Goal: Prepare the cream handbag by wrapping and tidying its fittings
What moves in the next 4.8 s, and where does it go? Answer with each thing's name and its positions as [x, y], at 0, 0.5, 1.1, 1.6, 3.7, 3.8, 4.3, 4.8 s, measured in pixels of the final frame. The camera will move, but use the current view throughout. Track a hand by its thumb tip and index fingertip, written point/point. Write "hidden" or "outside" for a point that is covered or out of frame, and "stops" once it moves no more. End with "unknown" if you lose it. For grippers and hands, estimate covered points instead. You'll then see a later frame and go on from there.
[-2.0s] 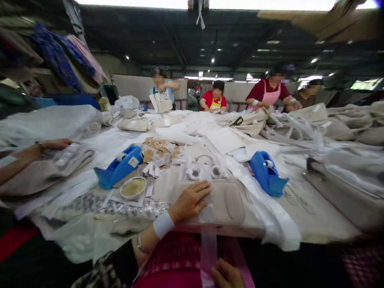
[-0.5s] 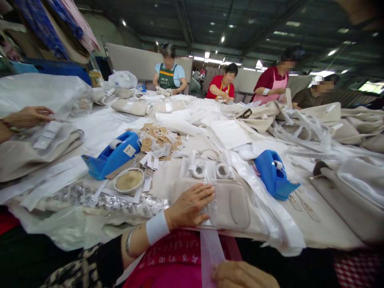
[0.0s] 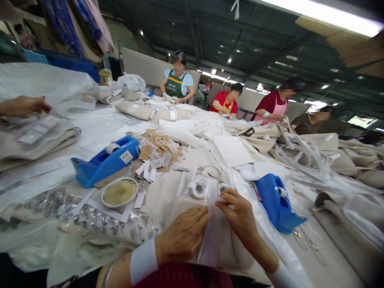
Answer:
cream handbag: [209, 228] [208, 227] [212, 228] [212, 224] [213, 217] [215, 222] [216, 228] [215, 228]
translucent white wrapping band: [212, 224] [211, 228] [214, 228] [212, 228] [216, 223] [217, 228] [213, 231] [213, 232]
left hand: [202, 235]/[214, 218] [201, 234]/[214, 210] [203, 235]/[218, 213] [208, 238]/[221, 212] [199, 221]/[222, 215] [201, 227]/[222, 214] [200, 232]/[220, 213] [202, 233]/[220, 213]
right hand: [218, 201]/[219, 207] [216, 198]/[216, 205] [222, 199]/[213, 190] [213, 206]/[204, 197] [318, 239]/[313, 243] [317, 236]/[309, 243] [216, 196]/[211, 198] [209, 192]/[209, 194]

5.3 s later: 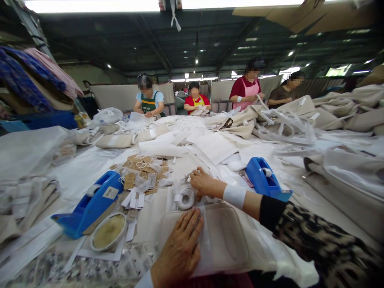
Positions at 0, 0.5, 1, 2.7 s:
cream handbag: [206, 234] [202, 236] [202, 236] [205, 218]
translucent white wrapping band: [205, 236] [201, 233] [201, 236] [191, 220]
left hand: [192, 245]/[207, 220] [189, 247]/[204, 222] [195, 242]/[204, 217] [221, 185]/[225, 187]
right hand: [196, 198]/[194, 186] [221, 187]/[218, 182] unknown

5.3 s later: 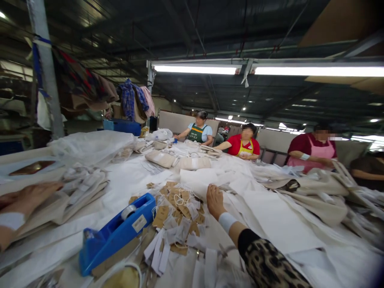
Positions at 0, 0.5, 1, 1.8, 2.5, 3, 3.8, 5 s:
cream handbag: hidden [228, 287] outside outside outside outside outside outside
right hand: [213, 196]/[210, 186] [226, 190]/[225, 187] unknown

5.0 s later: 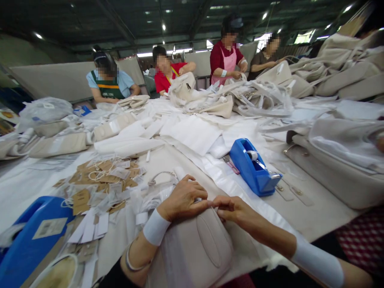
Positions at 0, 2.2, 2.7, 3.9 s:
cream handbag: [192, 244] outside outside [144, 265]
right hand: [215, 215]/[213, 215] [121, 232]/[107, 240] [115, 275]/[132, 269] [102, 280]/[128, 267]

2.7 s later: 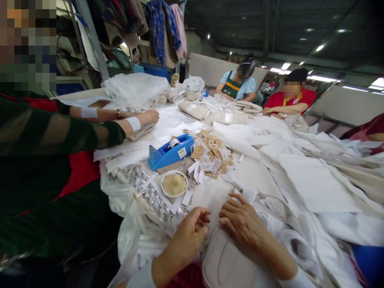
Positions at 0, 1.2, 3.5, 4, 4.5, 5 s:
cream handbag: [246, 260] [254, 240] hidden hidden [265, 225] [254, 242]
white foam strip: hidden hidden hidden [239, 139] [246, 152] [207, 226]

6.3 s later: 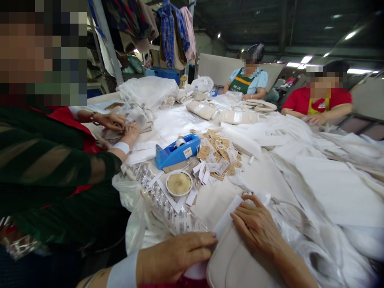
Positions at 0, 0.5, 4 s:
cream handbag: [255, 260] [256, 257] outside
white foam strip: [219, 230] [223, 223] hidden
left hand: [195, 264]/[220, 263] [207, 249]/[221, 245] [260, 242]/[256, 234]
right hand: [233, 215]/[238, 229] [235, 234]/[229, 228] outside

